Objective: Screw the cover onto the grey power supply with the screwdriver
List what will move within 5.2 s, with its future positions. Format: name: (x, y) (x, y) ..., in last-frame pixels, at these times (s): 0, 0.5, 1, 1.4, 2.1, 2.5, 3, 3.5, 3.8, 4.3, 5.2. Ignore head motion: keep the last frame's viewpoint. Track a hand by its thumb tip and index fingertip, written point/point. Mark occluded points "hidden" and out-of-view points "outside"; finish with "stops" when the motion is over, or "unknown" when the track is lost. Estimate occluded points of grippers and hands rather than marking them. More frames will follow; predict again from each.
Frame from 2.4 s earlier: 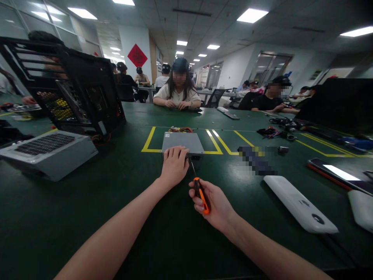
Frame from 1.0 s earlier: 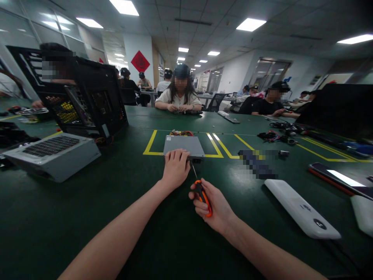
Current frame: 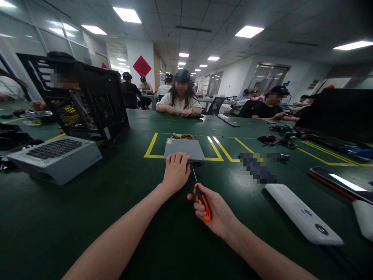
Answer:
orange and black screwdriver: (200, 196) (198, 197) (200, 202) (200, 201) (200, 202) (198, 203) (202, 201) (209, 199) (210, 200) (207, 195) (204, 196)
left hand: (188, 166)/(190, 158) (188, 166)/(191, 159) (188, 169)/(190, 160) (187, 168)/(190, 161) (186, 168)/(188, 161) (186, 168)/(188, 162) (186, 168)/(189, 160) (185, 168)/(190, 160) (187, 170)/(193, 162) (190, 170)/(193, 169) (186, 169)/(189, 159)
right hand: (200, 185)/(194, 191) (198, 185)/(192, 192) (196, 188)/(191, 195) (198, 190)/(193, 193) (198, 191)/(194, 194) (196, 191)/(188, 194) (202, 188)/(194, 192) (203, 187)/(202, 192) (204, 187)/(204, 187) (204, 197)/(203, 184) (197, 205)/(198, 200)

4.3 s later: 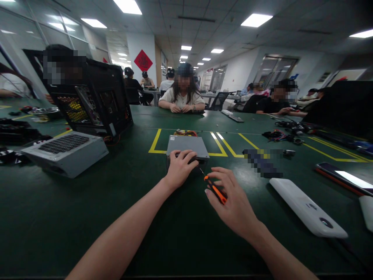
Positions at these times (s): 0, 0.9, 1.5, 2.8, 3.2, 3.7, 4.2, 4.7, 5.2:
orange and black screwdriver: (213, 187) (210, 189) (208, 192) (208, 194) (209, 193) (207, 194) (208, 193) (209, 194) (206, 193)
left hand: (195, 165)/(198, 164) (191, 163)/(194, 153) stops
right hand: (210, 190)/(209, 177) (203, 197)/(204, 192) (202, 203)/(204, 198) (201, 201)/(199, 192) (201, 202)/(201, 193) (199, 205)/(200, 202) (204, 200)/(204, 202) (206, 200)/(205, 199) (197, 205)/(201, 195)

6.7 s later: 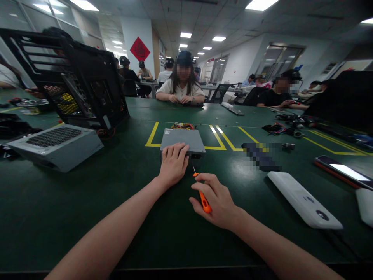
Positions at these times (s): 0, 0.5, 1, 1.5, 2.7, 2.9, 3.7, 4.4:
orange and black screwdriver: (200, 189) (202, 183) (203, 184) (207, 183) (201, 179) (204, 177) (200, 180) (200, 182)
right hand: (193, 200)/(194, 189) (201, 193)/(194, 193) (199, 193)/(198, 194) (203, 191)/(198, 190) (202, 189)/(196, 190) (197, 187)/(198, 184) stops

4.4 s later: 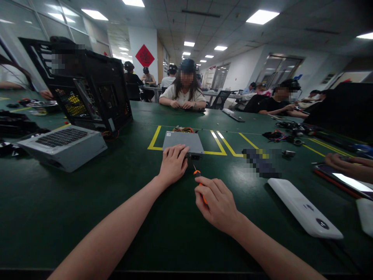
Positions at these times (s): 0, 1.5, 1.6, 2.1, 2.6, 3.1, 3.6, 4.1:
right hand: (199, 193)/(197, 191) (196, 192)/(198, 187) (197, 192)/(197, 190) (197, 193)/(195, 191) (196, 192)/(196, 185) (194, 193)/(197, 180) (197, 191)/(198, 181) (200, 187)/(203, 180)

